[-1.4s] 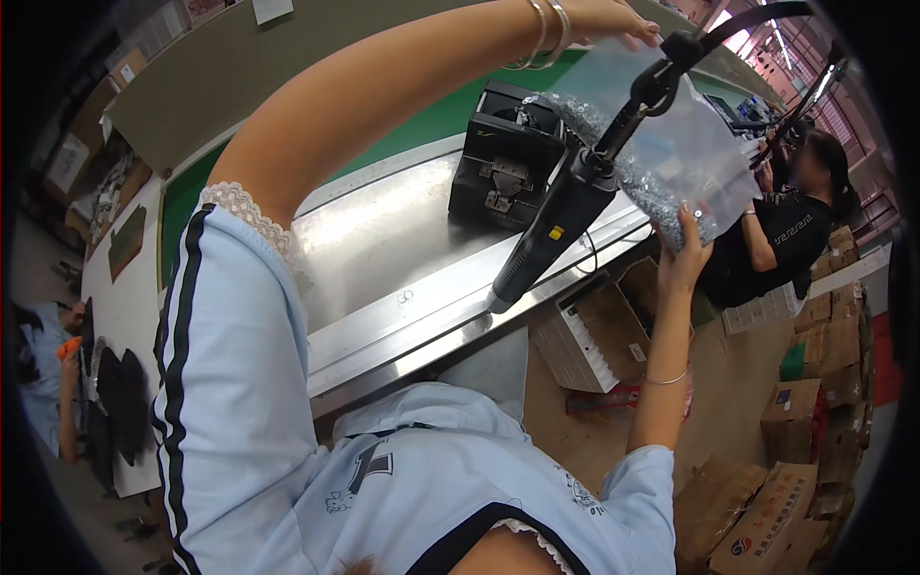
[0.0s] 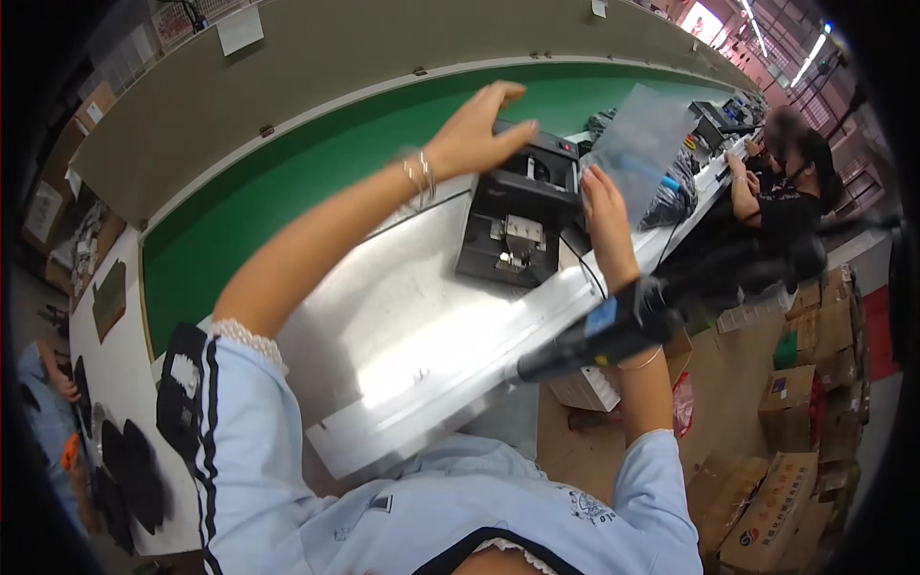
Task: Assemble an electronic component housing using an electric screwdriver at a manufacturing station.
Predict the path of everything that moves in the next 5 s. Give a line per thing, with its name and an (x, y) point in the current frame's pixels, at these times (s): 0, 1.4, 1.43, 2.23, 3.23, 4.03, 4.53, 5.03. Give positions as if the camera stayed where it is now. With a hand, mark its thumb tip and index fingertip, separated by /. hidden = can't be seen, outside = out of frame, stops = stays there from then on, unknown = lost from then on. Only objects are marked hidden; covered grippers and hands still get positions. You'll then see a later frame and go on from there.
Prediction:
black screw feeder box: (520, 204) (519, 202) (520, 202) (495, 205) stops
black electric screwdriver: (618, 328) (618, 328) (618, 328) (567, 357) (465, 229) (310, 321) (200, 360) (189, 355)
black housing plate with white module: (183, 381) (183, 381) (183, 381) (185, 394) (296, 375) (283, 385) (289, 386) (293, 385)
left hand: (530, 131)/(516, 93) (497, 182)/(494, 132) (502, 183)/(500, 132) (189, 410)/(168, 387) (321, 403)/(316, 371) (304, 414)/(300, 387) (314, 413)/(309, 389) (316, 412)/(312, 386)
right hand: (579, 172)/(579, 165) (572, 201)/(581, 169) (575, 201)/(583, 169) (565, 387)/(590, 275) (404, 179)/(437, 116) (294, 256)/(305, 201) (205, 313)/(211, 268) (207, 311)/(206, 284)

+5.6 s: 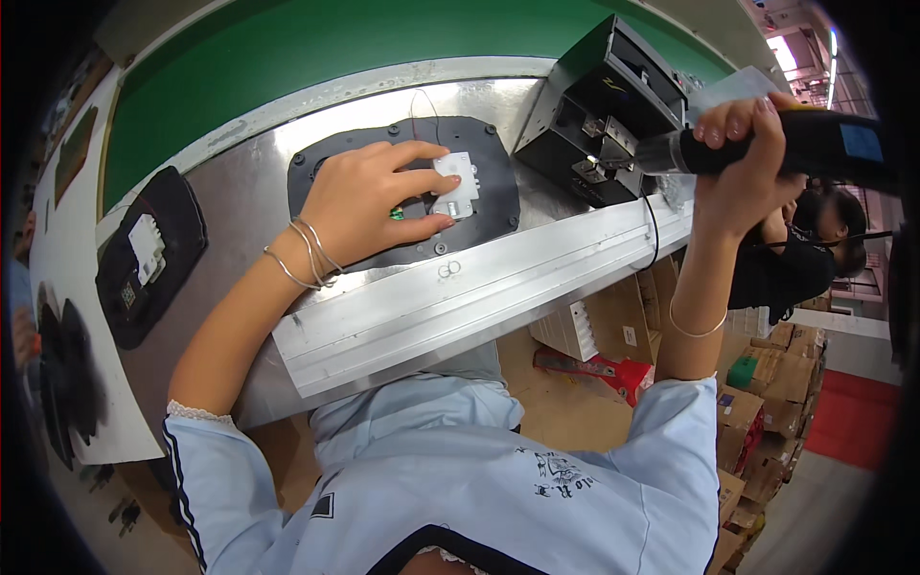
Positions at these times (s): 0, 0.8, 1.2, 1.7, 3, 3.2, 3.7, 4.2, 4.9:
black electric screwdriver: (762, 147) (654, 88) (632, 85) (767, 151) (581, 44) (573, 41) (565, 42) (566, 26) (761, 125)
right hand: (759, 106)/(762, 88) (611, 54)/(609, 26) (574, 57)/(572, 40) (765, 112)/(770, 96) (519, 18)/outside (517, 17)/outside (508, 19)/outside (494, 9)/outside (733, 88)/(739, 78)

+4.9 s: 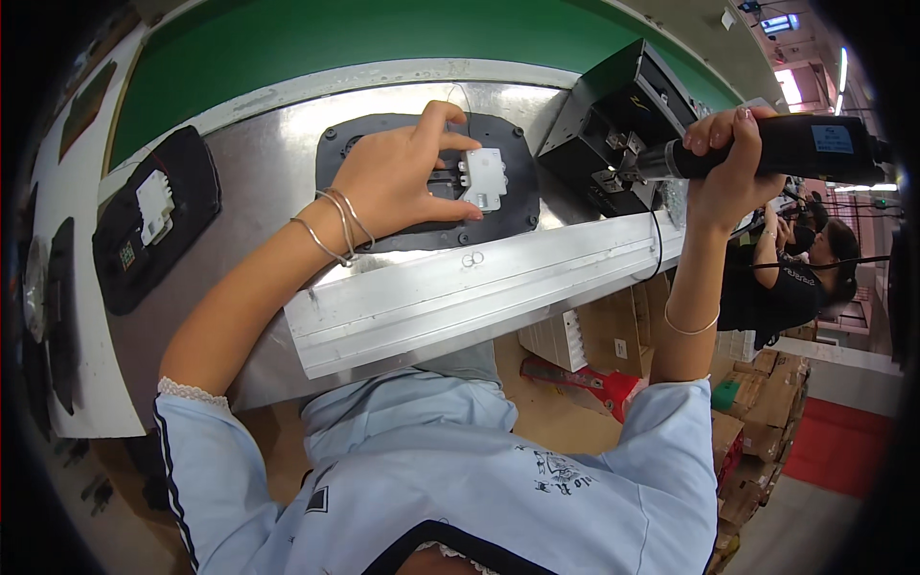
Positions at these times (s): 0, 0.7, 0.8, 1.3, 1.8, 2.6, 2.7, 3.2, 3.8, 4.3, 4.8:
black electric screwdriver: (762, 149) (699, 106) (745, 134) (764, 145) (758, 160) (616, 74) (615, 74) (592, 78) (734, 221) (767, 201) (757, 155)
black housing plate with white module: (428, 181) (430, 182) (431, 181) (430, 181) (428, 180) (432, 179) (432, 179) (432, 178) (421, 14) (456, 2) (456, 2)
black housing plate with white module: (157, 218) (157, 218) (157, 218) (157, 218) (157, 218) (157, 218) (157, 218) (157, 218) (157, 218) (162, 201) (349, 169)
left hand: (477, 216)/(456, 126) (483, 214)/(470, 128) (481, 214)/(468, 128) (474, 213)/(459, 128) (474, 208)/(458, 128) (483, 212)/(463, 133) (484, 213)/(464, 134) (483, 211)/(463, 133) (435, 48)/outside (154, 223)/(156, 189) (381, 189)/(387, 153)
right hand: (738, 114)/(745, 106) (671, 70)/(662, 35) (737, 100)/(736, 75) (740, 108)/(743, 103) (745, 127)/(741, 106) (574, 41)/(564, 11) (575, 41)/(564, 12) (531, 49)/(533, 25) (749, 195)/(745, 126) (789, 174)/(788, 143) (746, 116)/(749, 111)

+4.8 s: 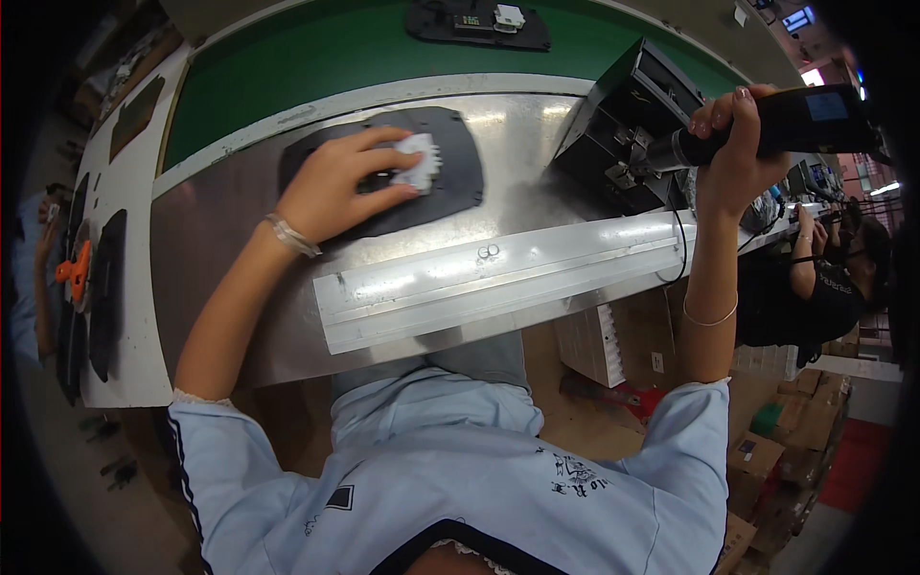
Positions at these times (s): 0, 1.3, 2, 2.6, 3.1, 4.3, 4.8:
black electric screwdriver: (755, 129) (618, 69) (768, 142) (775, 147) (750, 120) (619, 71) (767, 130)
black housing plate with white module: (382, 175) (440, 183) (441, 181) (441, 180) (441, 181) (442, 179) (454, 179)
left hand: (408, 191)/(413, 161) (480, 207)/(487, 182) (477, 204)/(482, 179) (474, 204)/(480, 177) (476, 203)/(481, 177) (480, 204)/(486, 177) (488, 207)/(494, 177)
right hand: (736, 91)/(739, 86) (577, 45)/(574, 31) (754, 103)/(755, 89) (759, 109)/(761, 96) (728, 90)/(729, 78) (550, 60)/(550, 47) (749, 93)/(750, 83)

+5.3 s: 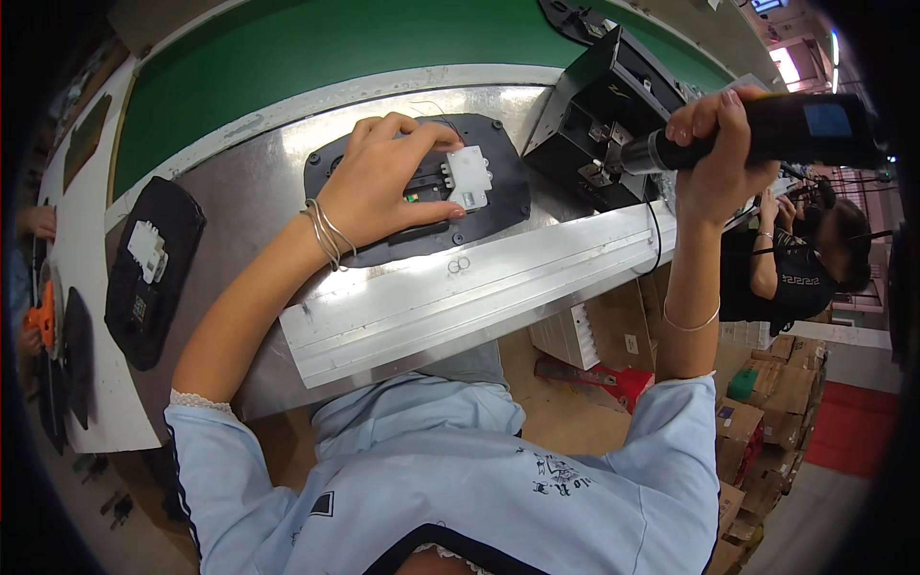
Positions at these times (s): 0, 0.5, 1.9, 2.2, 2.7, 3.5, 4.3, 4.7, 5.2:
black electric screwdriver: (750, 134) (748, 133) (556, 46) (534, 44) (742, 130) (731, 123) (568, 61) (562, 64) (653, 121)
black housing plate with white module: (417, 187) (419, 187) (397, 188) (399, 188) (402, 190) (403, 187) (400, 187) (401, 188) (402, 163)
left hand: (455, 213)/(455, 147) (458, 212)/(453, 146) (472, 210)/(451, 134) (473, 212)/(455, 136) (471, 209)/(452, 138) (468, 208)/(453, 137) (475, 213)/(459, 141) (475, 213)/(461, 143) (466, 192)/(463, 149)
right hand: (725, 95)/(730, 85) (726, 94)/(729, 81) (498, 20)/(493, 1) (475, 24)/(471, 14) (729, 87)/(726, 61) (699, 83)/(692, 47) (506, 37)/(506, 17) (507, 48)/(498, 26) (632, 90)/(613, 41)

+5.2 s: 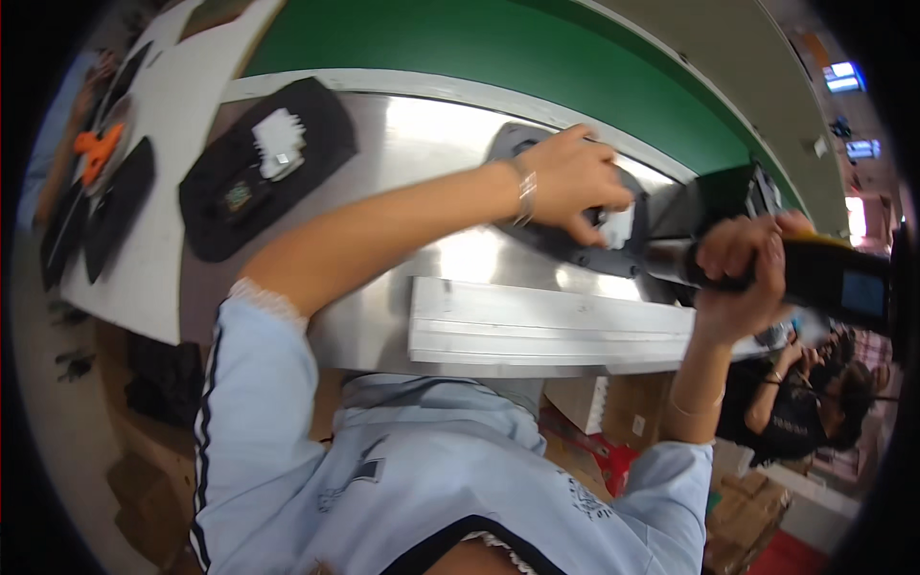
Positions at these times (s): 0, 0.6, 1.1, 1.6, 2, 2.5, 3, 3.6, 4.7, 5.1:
black electric screwdriver: (776, 269) (798, 332) (832, 302) (805, 293) (764, 227) (756, 217) (792, 262) (817, 284) (756, 217) (822, 303)
black housing plate with white module: (568, 198) (693, 116) stops
black housing plate with white module: (267, 167) (273, 162) (423, 161) (542, 218) stops
left hand: (596, 244)/(607, 208) (247, 152)/(257, 126) (407, 176)/(425, 140) (563, 256)/(570, 222) (570, 263)/(580, 234) stops
right hand: (775, 247)/(776, 209) (804, 315)/(810, 285) (833, 269)/(836, 257) (811, 263)/(812, 244) (751, 194)/(749, 171) (737, 183)/(735, 163) (790, 228)/(789, 194) (815, 253)/(818, 245) (718, 180)/(717, 164) (828, 271)/(831, 258)

